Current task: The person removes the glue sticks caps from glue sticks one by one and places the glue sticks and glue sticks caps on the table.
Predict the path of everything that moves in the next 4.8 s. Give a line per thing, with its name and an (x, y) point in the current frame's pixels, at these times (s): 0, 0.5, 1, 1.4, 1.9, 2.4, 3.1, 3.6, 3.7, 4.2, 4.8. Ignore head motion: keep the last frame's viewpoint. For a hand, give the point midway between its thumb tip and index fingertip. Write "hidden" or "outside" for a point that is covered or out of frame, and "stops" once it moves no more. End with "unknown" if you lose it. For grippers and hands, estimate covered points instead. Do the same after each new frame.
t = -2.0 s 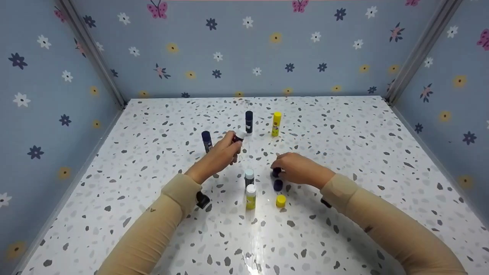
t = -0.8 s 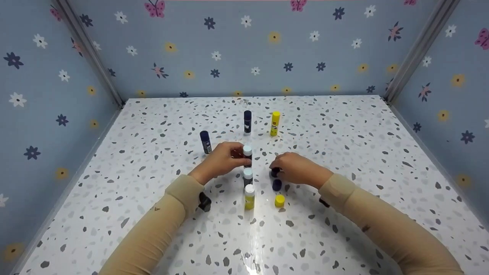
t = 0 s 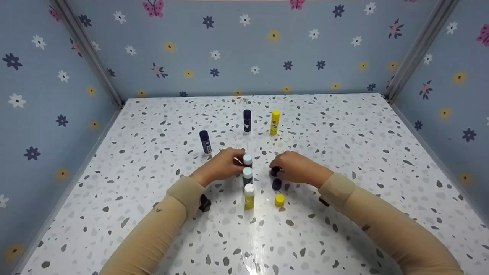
dark blue glue stick: (206, 144) (206, 144) (206, 144) (206, 144) (206, 145) (205, 143) (204, 141) (204, 133) (206, 131) (225, 133) (249, 141)
dark blue glue stick cap: (203, 134) (203, 134) (203, 134) (203, 134) (204, 135) (204, 135) (202, 132) (204, 123) (207, 121) (233, 125) (259, 140)
left hand: (243, 165) (239, 159) (225, 132) (210, 123) (201, 131) (203, 142) (202, 138) (204, 130) (206, 128) (223, 132) (241, 138)
right hand: (269, 171) (268, 171) (268, 171) (268, 171) (268, 171) (268, 171) (268, 172) (268, 165) (268, 162) (266, 143) (257, 140)

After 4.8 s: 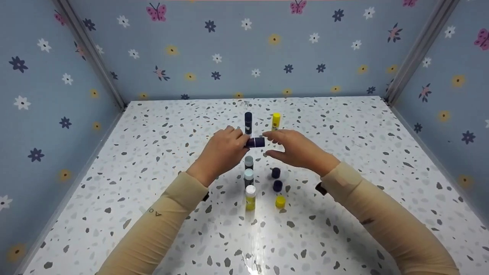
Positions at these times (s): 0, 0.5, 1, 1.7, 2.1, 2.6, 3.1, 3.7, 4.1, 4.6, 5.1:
dark blue glue stick: (250, 143) (256, 145) (256, 146) (257, 146) (256, 147) (255, 149) (255, 150) (219, 140) (221, 140) (225, 138) (227, 136)
dark blue glue stick cap: (260, 142) (266, 145) (265, 145) (264, 146) (264, 147) (263, 149) (265, 149) (290, 140) (283, 142) (276, 150) (275, 159)
left hand: (243, 140) (247, 142) (248, 138) (245, 144) (244, 147) (244, 148) (240, 149) (206, 142) (214, 143) (225, 141) (226, 139)
right hand: (259, 142) (257, 145) (256, 146) (257, 148) (257, 149) (256, 150) (260, 149) (282, 141) (276, 141) (270, 150) (269, 157)

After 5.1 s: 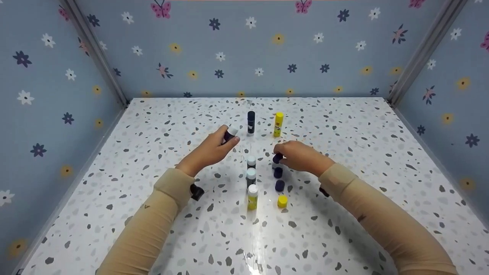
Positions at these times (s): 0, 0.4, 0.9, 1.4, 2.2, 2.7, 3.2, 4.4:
dark blue glue stick: (230, 134) (231, 134) (236, 133) (245, 139) (249, 148) stops
left hand: (229, 138) (227, 137) (235, 135) (243, 138) (246, 150) (247, 150) (238, 144) (245, 118)

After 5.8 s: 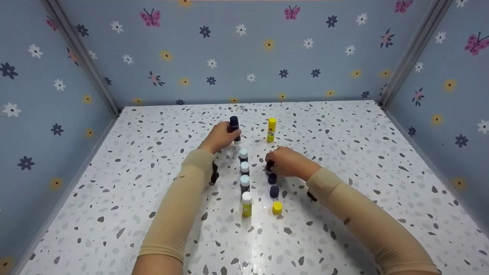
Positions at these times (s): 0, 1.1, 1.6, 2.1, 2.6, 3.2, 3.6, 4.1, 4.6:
dark blue glue stick: (236, 131) (222, 131) (234, 133) (254, 143) (255, 145) (255, 148) (240, 141) (238, 140) (233, 135)
dark blue glue stick cap: (234, 120) (219, 120) (243, 130) (263, 144) (264, 144) (261, 148) (273, 143) stops
left hand: (233, 128) (221, 129) (229, 134) (243, 138) (245, 138) (243, 143) (227, 140) stops
right hand: (265, 166) (263, 159) (263, 145) (257, 142) (254, 145) (252, 150) (263, 145) (269, 145) (267, 139)

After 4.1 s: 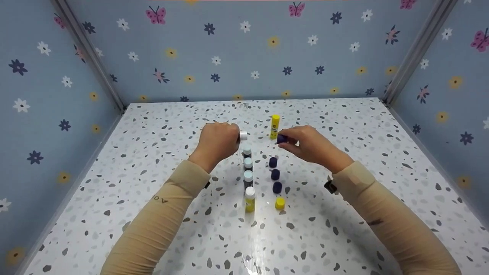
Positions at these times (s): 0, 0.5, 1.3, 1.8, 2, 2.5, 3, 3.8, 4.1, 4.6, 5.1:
dark blue glue stick: (241, 136) (237, 131) (231, 124) (229, 124) (229, 126) (233, 123) (236, 126) (246, 139) stops
dark blue glue stick cap: (282, 138) (279, 137) (271, 144) (271, 149) stops
left hand: (229, 134) (231, 134) (229, 127) (226, 127) (227, 127) (231, 125) (235, 122) (244, 139) (243, 140) (242, 140) (234, 139)
right hand: (272, 141) (271, 136) (265, 142) (266, 148) (265, 149) (265, 151) (265, 150) stops

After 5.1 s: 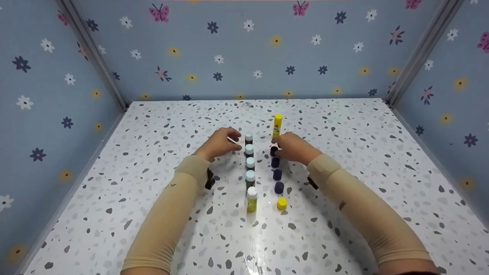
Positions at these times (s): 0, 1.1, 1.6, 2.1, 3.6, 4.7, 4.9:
yellow glue stick with cap: (277, 126) (277, 126) (276, 128) (278, 130) (269, 120) (262, 129) (262, 131)
left hand: (236, 138) (217, 138) (214, 141) (215, 134) (254, 120) (246, 125) (245, 126)
right hand: (268, 147) (271, 116) (269, 118) (274, 122) (270, 116) (258, 127) (257, 131)

